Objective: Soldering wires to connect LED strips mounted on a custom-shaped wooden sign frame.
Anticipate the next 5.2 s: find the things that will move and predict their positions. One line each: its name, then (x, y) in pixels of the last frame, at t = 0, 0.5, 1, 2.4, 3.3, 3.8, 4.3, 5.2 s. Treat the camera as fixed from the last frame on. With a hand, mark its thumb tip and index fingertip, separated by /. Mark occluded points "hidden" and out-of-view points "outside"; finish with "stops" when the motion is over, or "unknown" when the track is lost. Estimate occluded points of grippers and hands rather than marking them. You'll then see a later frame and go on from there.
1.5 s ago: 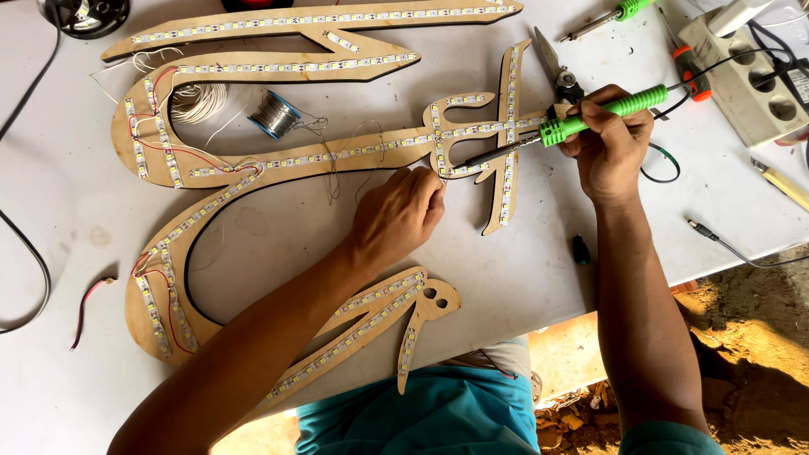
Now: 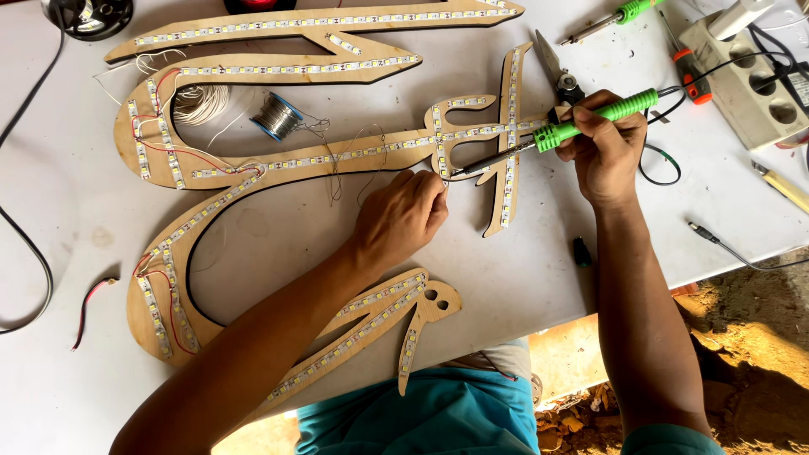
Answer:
green soldering iron: (555, 135) (556, 133) (556, 134) (601, 110) (653, 93) (664, 81) (664, 60) (656, 74)
thin solder wire: (383, 152) (382, 152) (382, 152) (372, 123) (467, 40) (340, 126) (357, 108) (363, 102)
left hand: (438, 196)/(433, 199) (438, 195)/(433, 197) (439, 191)/(434, 197) (417, 172)/(417, 174) (468, 54)/(466, 60) (427, 98)/(429, 98) (427, 111)/(422, 116) (429, 116)/(424, 120)
right hand: (575, 113)/(566, 117) (575, 114)/(566, 117) (577, 114)/(567, 117) (631, 102)/(630, 113) (694, 90)/(687, 97) (710, 73)/(697, 82) (710, 54)/(686, 62) (699, 65)/(690, 75)

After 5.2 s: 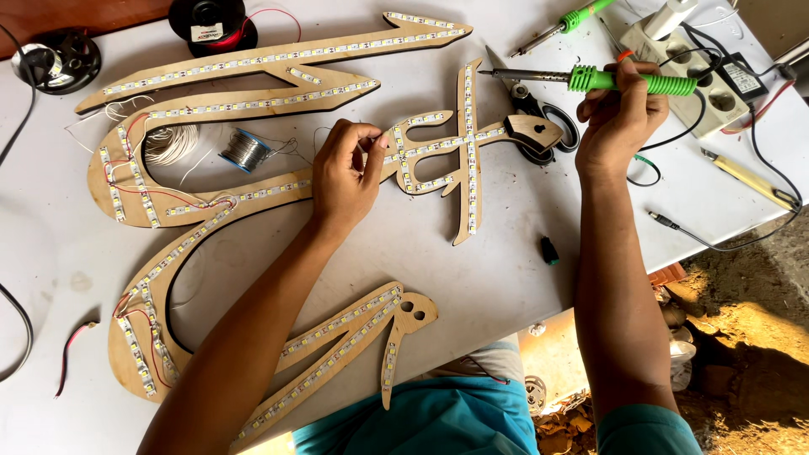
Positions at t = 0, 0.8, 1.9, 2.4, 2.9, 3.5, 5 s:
green soldering iron: (589, 80) (587, 81) (582, 81) (525, 99) (521, 98) (523, 98) (498, 107)
thin solder wire: (317, 131) (317, 133) (316, 132) (294, 145) (309, 134) stops
right hand: (625, 69)/(619, 78) (623, 69)/(617, 79) (618, 69)/(612, 82) (554, 79)/(547, 92) (545, 78)/(535, 87) (551, 81)/(544, 93) (518, 88)/(512, 98)

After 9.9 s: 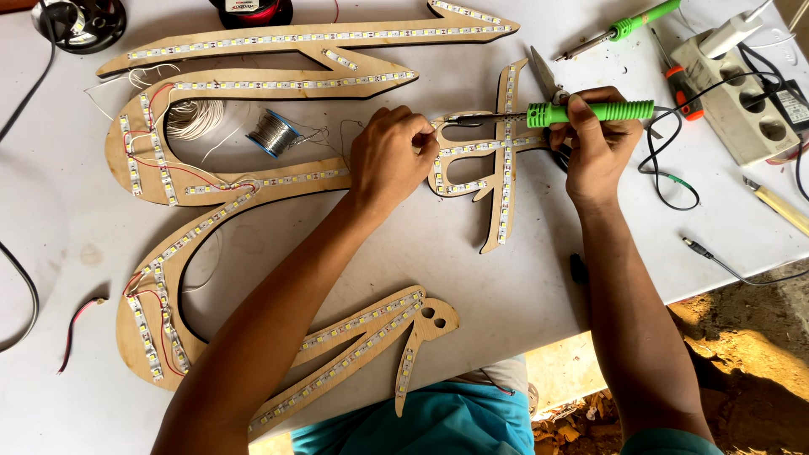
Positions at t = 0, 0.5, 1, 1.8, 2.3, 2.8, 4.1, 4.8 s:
green soldering iron: (547, 114) (548, 115) (549, 113) (618, 89) (617, 90) (609, 94) (568, 110) (558, 124)
thin solder wire: (345, 124) (345, 124) (345, 123) (319, 132) (354, 121) (391, 89) stops
left hand: (430, 137)/(427, 138) (432, 137)/(428, 139) (432, 137)/(428, 138) (404, 84)/(402, 90) (415, 131)/(412, 132) (377, 101)/(375, 110) stops
right hand: (573, 99)/(564, 106) (573, 99)/(566, 105) (574, 98)/(567, 105) (657, 84)/(644, 99) (658, 84)/(646, 99) (648, 86)/(637, 102) (599, 98)/(592, 105) (586, 105)/(583, 122)

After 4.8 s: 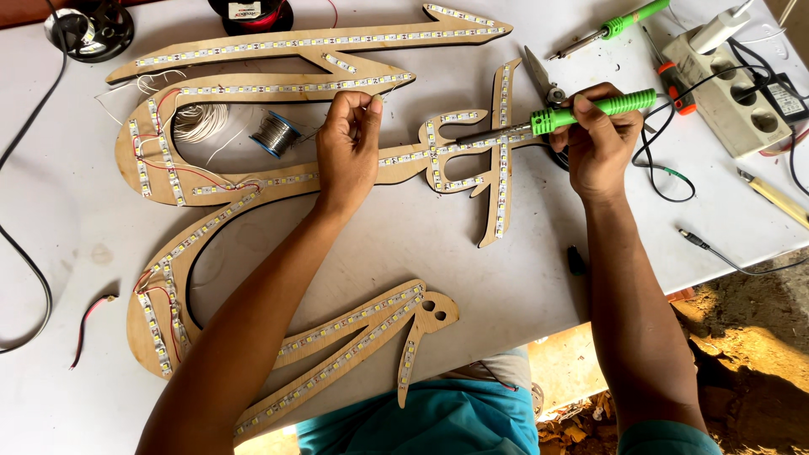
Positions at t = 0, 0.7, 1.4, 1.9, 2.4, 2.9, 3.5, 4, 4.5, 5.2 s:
green soldering iron: (551, 120) (567, 116) (580, 110) (582, 109) (588, 107) (630, 89) (627, 140) (624, 141) (624, 141) (610, 112)
thin solder wire: (389, 91) (390, 91) (390, 91) (390, 91) (396, 101) (380, 143) (350, 157) (370, 126) (385, 128) (374, 125)
left hand: (377, 104)/(374, 113) (376, 103)/(375, 113) (376, 104)/(375, 114) (377, 105)/(375, 114) (386, 109)/(382, 118) (481, 163)/(475, 164) (445, 136)/(442, 134) (448, 143)/(447, 142) (464, 172)/(465, 166) (453, 143)/(451, 144)
right hand: (577, 101)/(575, 118) (595, 101)/(596, 113) (610, 99)/(608, 109) (612, 97)/(608, 110) (620, 94)/(614, 106) (670, 86)/(662, 93) (660, 132)/(648, 137) (660, 131)/(648, 137) (659, 131)/(649, 136) (650, 102)/(639, 114)

